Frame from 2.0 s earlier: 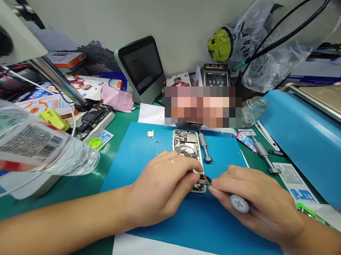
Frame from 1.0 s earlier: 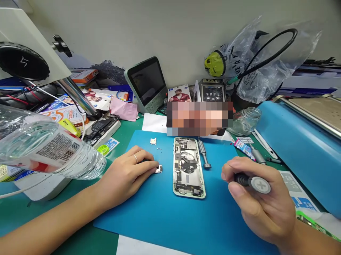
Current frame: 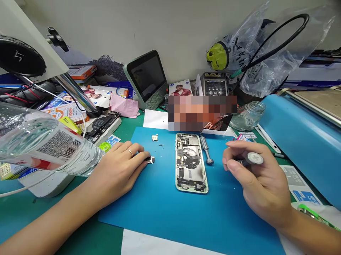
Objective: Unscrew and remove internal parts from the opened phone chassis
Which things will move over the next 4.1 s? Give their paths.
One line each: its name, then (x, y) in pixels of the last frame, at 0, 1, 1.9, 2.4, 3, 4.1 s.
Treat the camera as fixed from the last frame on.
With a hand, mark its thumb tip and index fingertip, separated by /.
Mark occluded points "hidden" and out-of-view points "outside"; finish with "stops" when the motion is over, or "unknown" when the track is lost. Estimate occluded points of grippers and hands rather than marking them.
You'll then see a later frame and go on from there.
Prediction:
light silver precision screwdriver: (245, 161) (251, 156) (251, 159) (235, 157) (259, 159) (250, 161)
left hand: (147, 161)/(149, 157) outside outside outside outside outside
right hand: (230, 158)/(229, 145) (270, 141)/(244, 145) (274, 143)/(240, 171) (251, 147)/(229, 166) (279, 142)/(259, 177) (233, 161)/(232, 149)

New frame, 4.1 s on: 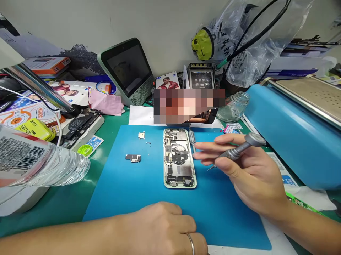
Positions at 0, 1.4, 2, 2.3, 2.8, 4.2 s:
light silver precision screwdriver: (234, 153) (228, 206) (261, 193) (224, 154) (212, 151) (201, 144)
dark gray precision screwdriver: (192, 139) (192, 139) (192, 139) (192, 139) (192, 139) (194, 147)
left hand: outside/(189, 253) (210, 235)/(224, 221) (209, 220)/(212, 204) (212, 229)/(211, 219) (210, 234)/(209, 225) (198, 215)/(210, 202)
right hand: (217, 154)/(217, 142) (219, 230)/(204, 171) (229, 171)/(231, 148) (217, 146)/(210, 145) (214, 147)/(203, 146) (205, 156)/(200, 157)

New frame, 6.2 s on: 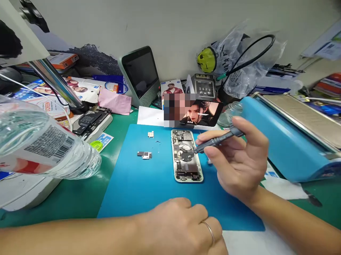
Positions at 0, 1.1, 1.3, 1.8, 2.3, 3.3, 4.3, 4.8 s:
dark gray precision screwdriver: (216, 141) (198, 158) (197, 160) (196, 161) (198, 165) (196, 161) (200, 159) (199, 160)
left hand: (215, 234)/(207, 234) (205, 217)/(188, 181) (205, 217)/(186, 184) (208, 221)/(187, 183) (207, 217)/(186, 183) (204, 218)/(185, 187) (199, 203)/(184, 185) (207, 208)/(186, 187)
right hand: (210, 150)/(246, 118) (196, 166)/(199, 144) (196, 167)/(192, 150) (195, 167)/(189, 157) (197, 169)/(182, 159) (197, 166)/(195, 149) (199, 167)/(201, 152) (201, 168)/(198, 152)

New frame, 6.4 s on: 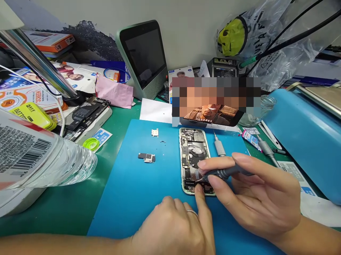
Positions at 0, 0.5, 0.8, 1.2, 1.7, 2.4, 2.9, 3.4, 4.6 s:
left hand: (232, 254)/(197, 191) (236, 254)/(198, 191) (232, 250)/(198, 194) (232, 246)/(199, 188) (227, 242)/(197, 196) (229, 250)/(196, 195) (229, 249)/(196, 195) (219, 239)/(197, 190) (223, 234)/(193, 192)
right hand: (213, 176)/(226, 151) (215, 175)/(238, 152) (215, 182)/(244, 157) (213, 184)/(239, 161) (214, 183)/(237, 161) (211, 179)/(232, 156) (211, 181)/(235, 159) (210, 180)/(235, 158) (210, 176)/(242, 152)

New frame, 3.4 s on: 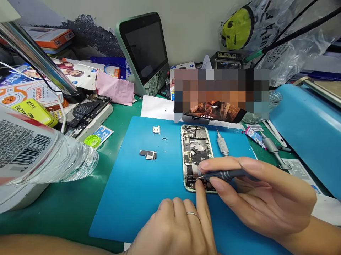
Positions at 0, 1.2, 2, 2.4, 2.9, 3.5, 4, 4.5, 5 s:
dark gray precision screwdriver: (225, 175) (228, 170) (205, 171) (205, 169) (203, 176) (202, 177) (202, 176) (202, 178) (206, 173)
left hand: (222, 236)/(200, 187) (227, 232)/(196, 189) (224, 236)/(196, 195) (221, 232)/(195, 196) (219, 229)/(195, 201) (225, 234)/(192, 210) (224, 232)/(193, 205) (219, 229)/(197, 198) (220, 229)/(199, 192)
right hand: (214, 177)/(243, 153) (214, 173)/(251, 147) (202, 176)/(212, 158) (204, 175)/(214, 149) (204, 178)/(211, 165) (200, 178)/(210, 168) (201, 178)/(206, 168) (202, 176)/(207, 172) (205, 176)/(220, 156)

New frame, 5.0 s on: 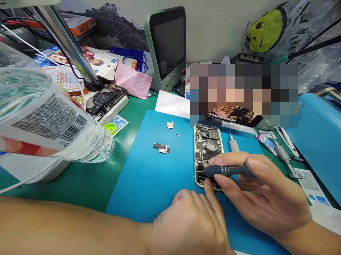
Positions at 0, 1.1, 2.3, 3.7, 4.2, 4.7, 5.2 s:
right hand: (220, 175)/(252, 156) (218, 172)/(250, 151) (217, 178)/(268, 150) (217, 175)/(248, 159) (219, 172)/(235, 161) (220, 175)/(247, 160) (224, 174)/(248, 156)

